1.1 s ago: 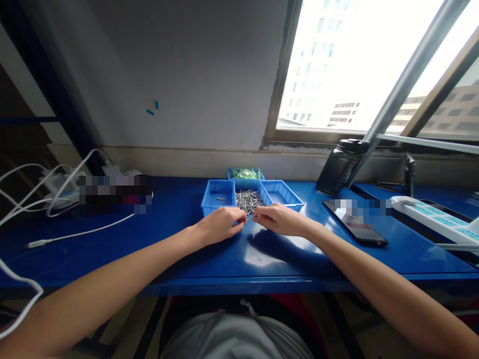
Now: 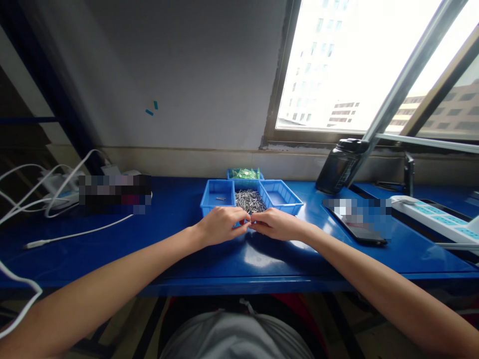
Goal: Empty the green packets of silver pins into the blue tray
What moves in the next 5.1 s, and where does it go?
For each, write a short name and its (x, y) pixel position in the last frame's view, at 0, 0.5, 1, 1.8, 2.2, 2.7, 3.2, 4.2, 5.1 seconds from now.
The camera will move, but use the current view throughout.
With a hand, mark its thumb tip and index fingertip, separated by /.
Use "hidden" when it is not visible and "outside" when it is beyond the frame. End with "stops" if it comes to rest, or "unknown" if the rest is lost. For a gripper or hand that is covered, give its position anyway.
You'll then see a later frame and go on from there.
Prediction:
left hand: (247, 224)/(249, 223) (245, 228)/(243, 230) (247, 226)/(249, 225) (224, 196)/(222, 197) (238, 215)/(236, 214) (237, 221)/(232, 221) (232, 218)/(233, 221) (242, 227)/(241, 227) (243, 227)/(242, 225)
right hand: (253, 227)/(254, 231) (255, 226)/(253, 228) (254, 229)/(253, 232) (256, 222)/(251, 215) (256, 222)/(251, 215) (256, 223)/(252, 216) (256, 223)/(252, 218) (256, 226)/(253, 230) (256, 225)/(255, 228)

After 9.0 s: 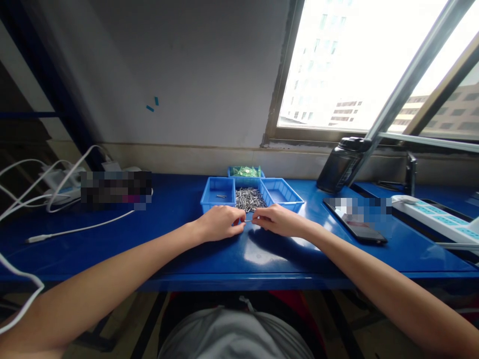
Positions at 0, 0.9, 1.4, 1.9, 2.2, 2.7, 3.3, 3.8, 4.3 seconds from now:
left hand: (244, 225)/(242, 225) (249, 229)/(248, 227) (244, 226)/(243, 228) (247, 222)/(247, 222) (249, 227)/(256, 224) (249, 227)/(257, 222) (248, 219)/(244, 220) (250, 221)/(251, 220) (247, 217)/(249, 216)

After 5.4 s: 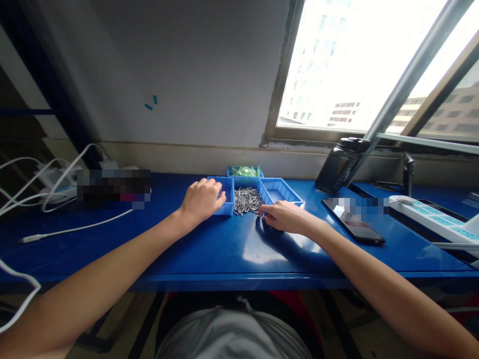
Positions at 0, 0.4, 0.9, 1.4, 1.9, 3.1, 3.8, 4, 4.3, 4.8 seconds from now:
left hand: (224, 192)/(219, 194) (246, 231)/(243, 230) (239, 222)/(234, 220) (238, 222)/(235, 218) (239, 223)/(239, 218) (239, 223)/(238, 219) (244, 228)/(242, 231) (244, 231)/(246, 233) (244, 232)/(247, 234) (245, 228)/(245, 226)
right hand: (267, 216)/(260, 214) (264, 217)/(258, 217) (262, 218)/(256, 218) (260, 219)/(254, 220) (260, 219)/(254, 220) (260, 220)/(254, 220) (258, 220)/(253, 221) (258, 224)/(251, 224) (258, 226)/(252, 228) (257, 224)/(255, 227)

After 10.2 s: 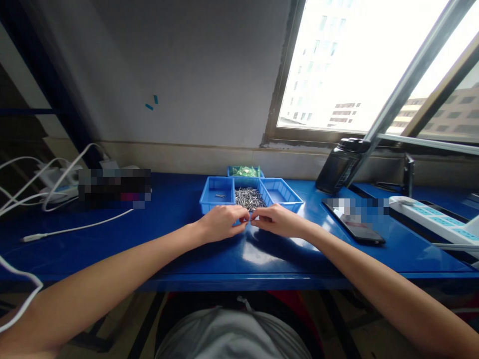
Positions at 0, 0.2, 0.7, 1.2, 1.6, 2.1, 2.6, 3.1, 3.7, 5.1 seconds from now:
left hand: (246, 224)/(247, 223) (247, 223)/(247, 224) (245, 223)/(244, 223) (249, 226)/(254, 223) (249, 228)/(258, 220) (248, 228)/(259, 219) (247, 221)/(247, 222) (246, 223)/(244, 225) (248, 223)/(250, 222) (247, 224)/(246, 225)
right hand: (254, 224)/(252, 224) (254, 223)/(253, 225) (254, 220)/(253, 222) (253, 227)/(256, 232) (252, 224)/(259, 230) (252, 224)/(259, 228) (253, 222)/(254, 225) (253, 220)/(255, 225) (252, 224)/(258, 233) (254, 220)/(251, 221)

